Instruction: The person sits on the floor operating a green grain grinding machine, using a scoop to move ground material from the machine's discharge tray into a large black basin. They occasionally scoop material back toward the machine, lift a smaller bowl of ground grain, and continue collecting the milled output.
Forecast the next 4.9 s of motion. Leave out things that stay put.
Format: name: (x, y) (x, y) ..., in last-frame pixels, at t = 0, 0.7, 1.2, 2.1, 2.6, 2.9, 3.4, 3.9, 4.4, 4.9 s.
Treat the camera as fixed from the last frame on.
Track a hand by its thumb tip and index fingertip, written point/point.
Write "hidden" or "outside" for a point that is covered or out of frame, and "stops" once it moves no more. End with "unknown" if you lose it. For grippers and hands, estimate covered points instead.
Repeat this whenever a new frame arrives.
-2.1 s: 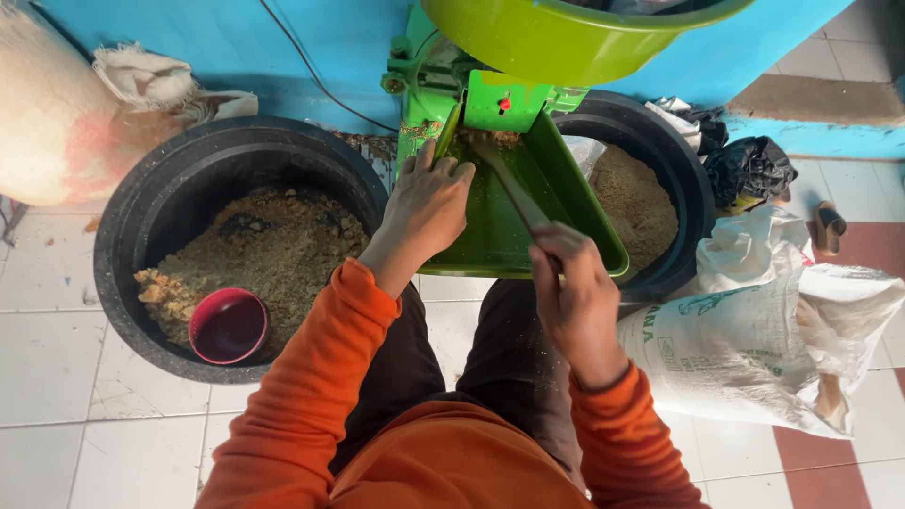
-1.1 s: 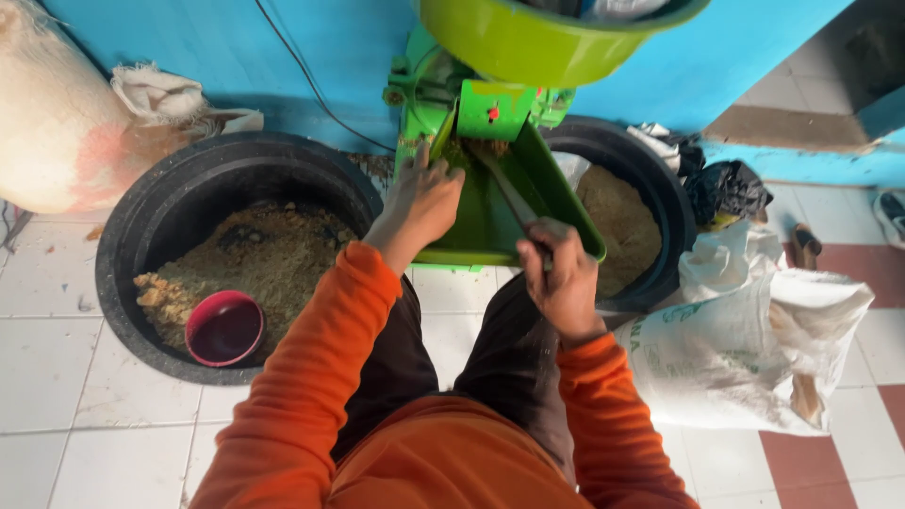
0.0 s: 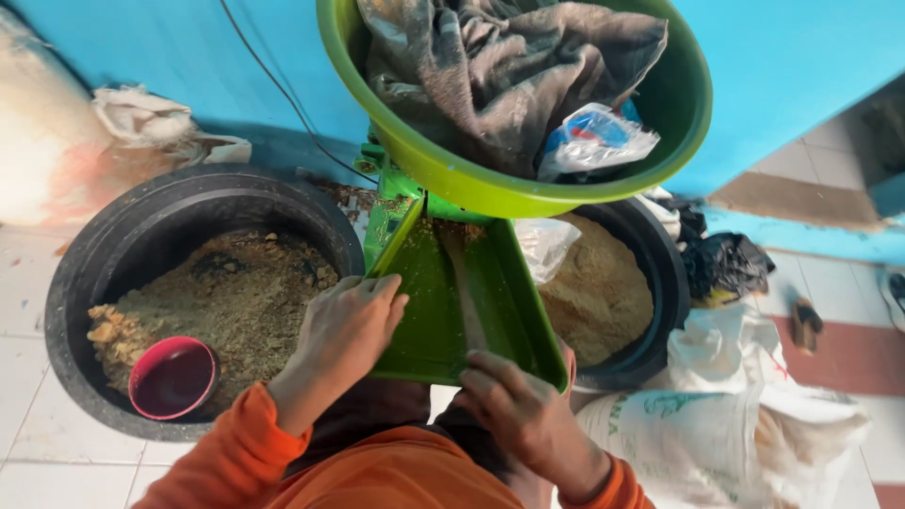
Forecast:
wooden spatula: (468, 308) (472, 302) (469, 309) (478, 311) (469, 307) (467, 337) (492, 344) (460, 308) (490, 311) (501, 330)
left hand: (399, 301)/(392, 284) (409, 298)/(396, 282) (404, 300)/(389, 293) (405, 288)/(392, 285) (406, 294)/(394, 284) (409, 294)/(395, 283) (406, 297)/(393, 287) (402, 289)/(407, 282) (423, 307)/(418, 302) (427, 309)/(417, 305)
right hand: (460, 399)/(468, 375) (473, 398)/(470, 381) (467, 401)/(464, 379) (481, 356)/(490, 343) (475, 353)/(477, 332) (494, 390)/(501, 377) (521, 396)/(527, 383) (476, 360)/(481, 350) (508, 361)/(509, 349) (537, 383)/(545, 378)

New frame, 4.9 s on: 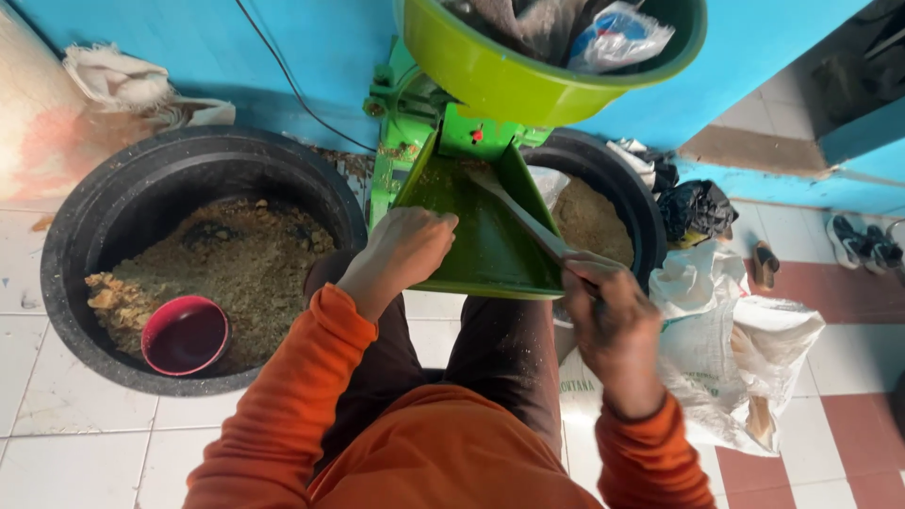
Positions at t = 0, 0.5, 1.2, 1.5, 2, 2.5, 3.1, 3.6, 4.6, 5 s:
wooden spatula: (534, 229) (536, 232) (520, 251) (548, 279) (635, 264) (570, 226) (554, 205) (570, 218) (541, 273) (532, 260)
clear plastic spout sleeve: (549, 184) (549, 184) (549, 184) (549, 184) (549, 184) (567, 190) (537, 197) (528, 197) (529, 193) (538, 193)
left hand: (450, 237)/(439, 234) (449, 236)/(439, 233) (440, 210)/(451, 185) (453, 212)/(471, 188) (564, 209)/(577, 194) (561, 177)/(560, 171) (544, 186)/(553, 187) (539, 199)/(532, 201) (520, 212)/(517, 214) (535, 204)/(527, 206)
right hand: (568, 272)/(576, 264) (559, 272)/(567, 264) (533, 340)/(550, 324) (559, 357)/(582, 345) (691, 319)/(683, 320) (598, 214)/(589, 218) (570, 197)/(562, 201) (590, 212)/(579, 215) (551, 288)/(555, 286) (546, 279)/(539, 268)

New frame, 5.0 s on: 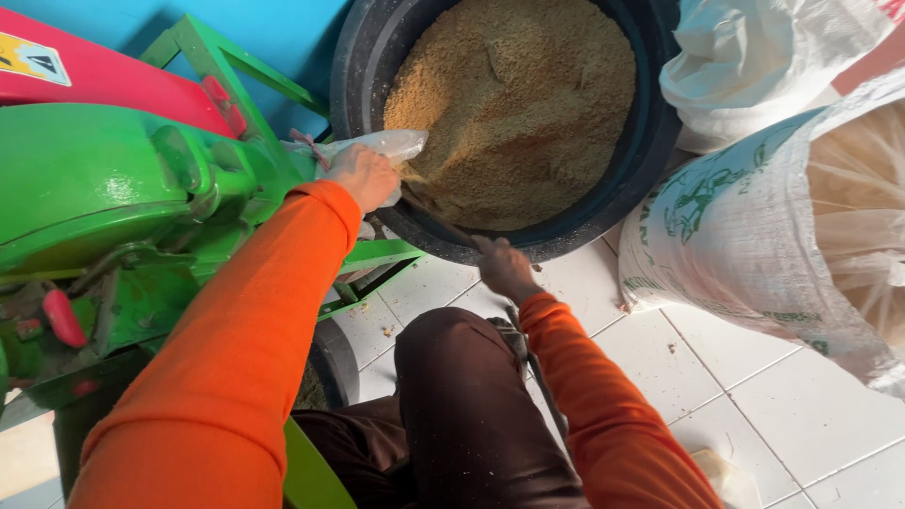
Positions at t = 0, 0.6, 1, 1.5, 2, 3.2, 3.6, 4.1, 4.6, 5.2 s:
wooden spatula: (450, 229) (434, 230) (440, 219) (455, 210) (511, 211) (519, 178) outside outside outside (186, 494)
clear plastic spout sleeve: (382, 151) (387, 152) (388, 154) (388, 159) (379, 155) (342, 192) stops
left hand: (385, 177)/(382, 183) (382, 136)/(402, 103) (372, 130)/(372, 138) (373, 137)/(371, 129) (382, 182)/(379, 185) (202, 496)/(160, 443) outside outside outside outside
right hand: (479, 245)/(469, 226) (459, 255)/(447, 231) (466, 247)/(456, 221) (482, 245)/(482, 226) (530, 239)/(531, 241) (612, 264)/(602, 244) outside outside outside outside

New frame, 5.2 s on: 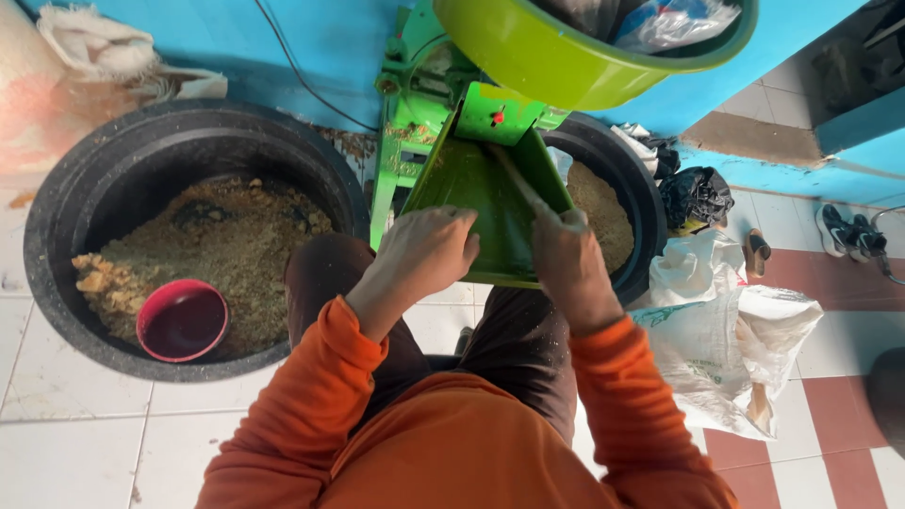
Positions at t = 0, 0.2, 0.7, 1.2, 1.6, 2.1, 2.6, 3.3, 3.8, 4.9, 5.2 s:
wooden spatula: (527, 194) (534, 211) (521, 206) (536, 211) (532, 219) (524, 165) (517, 141) (515, 143) (515, 143) hidden hidden
black bowl with red interior: (182, 321) (182, 321) (182, 321) (182, 321) (182, 321) (182, 321) (182, 321) (182, 321) (182, 321) (252, 278) (254, 262)
left hand: (474, 238)/(463, 230) (475, 237)/(463, 230) (473, 243)/(460, 238) (473, 240)/(457, 245) (468, 234)/(458, 240) (483, 227)/(476, 225) (484, 214)/(475, 214) (482, 208)/(470, 213) (212, 262)/(204, 257) (253, 303)/(257, 306) (248, 289)/(257, 301)
right hand: (532, 225)/(530, 197) (577, 276)/(574, 250) (551, 257)/(548, 233) (603, 283)/(600, 256) (603, 279)/(598, 257) (595, 217)/(593, 196) (572, 219)/(564, 200) (499, 276)/(495, 252) (437, 367)/(426, 322) (276, 258)/(288, 254) (279, 248)/(279, 242)

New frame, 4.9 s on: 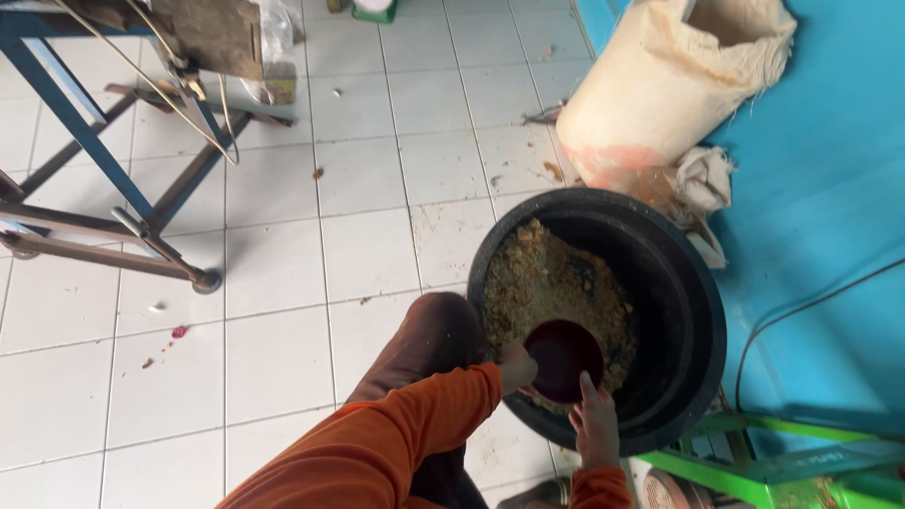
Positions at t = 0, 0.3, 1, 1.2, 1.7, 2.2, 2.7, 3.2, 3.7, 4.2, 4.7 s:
black bowl with red interior: (563, 361) (579, 360) (583, 254) (580, 274) (611, 303) (586, 357) (573, 369) (577, 316) (566, 366) (567, 361) (610, 330)
left hand: (537, 364)/(532, 365) (548, 357)/(536, 364) (568, 357)/(551, 330) (568, 361)/(554, 337) (571, 374)/(554, 353) (585, 376)/(573, 350) (575, 388)/(564, 363) (577, 384)/(568, 357) (579, 394)/(569, 366) (551, 387)/(549, 371) (623, 359)/(618, 316)
right hand: (585, 374)/(584, 375) (595, 374)/(592, 365) (581, 264)/(585, 240) (567, 300)/(559, 273) (611, 334)/(614, 300) (581, 374)/(592, 361) (581, 369)/(576, 368) (560, 336)/(568, 313) (573, 360)/(566, 357) (607, 371)/(581, 367) (642, 371)/(616, 347)

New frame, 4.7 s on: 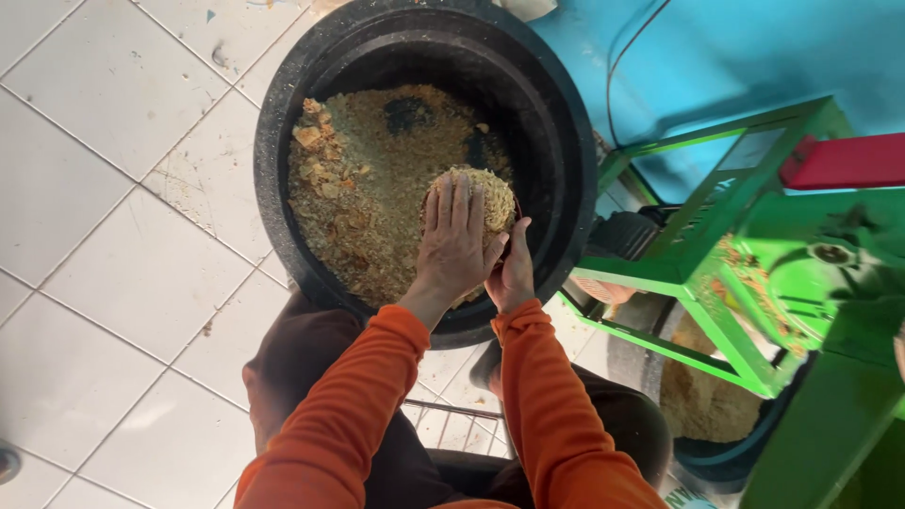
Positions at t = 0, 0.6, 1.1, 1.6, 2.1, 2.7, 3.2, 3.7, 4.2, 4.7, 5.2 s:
black bowl with red interior: (475, 212) (501, 248) (516, 255) (697, 481) outside outside outside outside outside outside outside
left hand: (506, 232)/(475, 181) (563, 234)/(554, 179) (479, 271)/(469, 177) outside/(648, 297) outside outside/(891, 413) outside/(803, 365) outside/(880, 377) (813, 489)/(826, 453) (776, 490)/(765, 462) (765, 453)/(753, 427)
right hand: (529, 218)/(491, 202) (557, 221)/(524, 205) (607, 256)/(555, 227) (833, 444)/(730, 402) outside outside outside outside outside outside outside

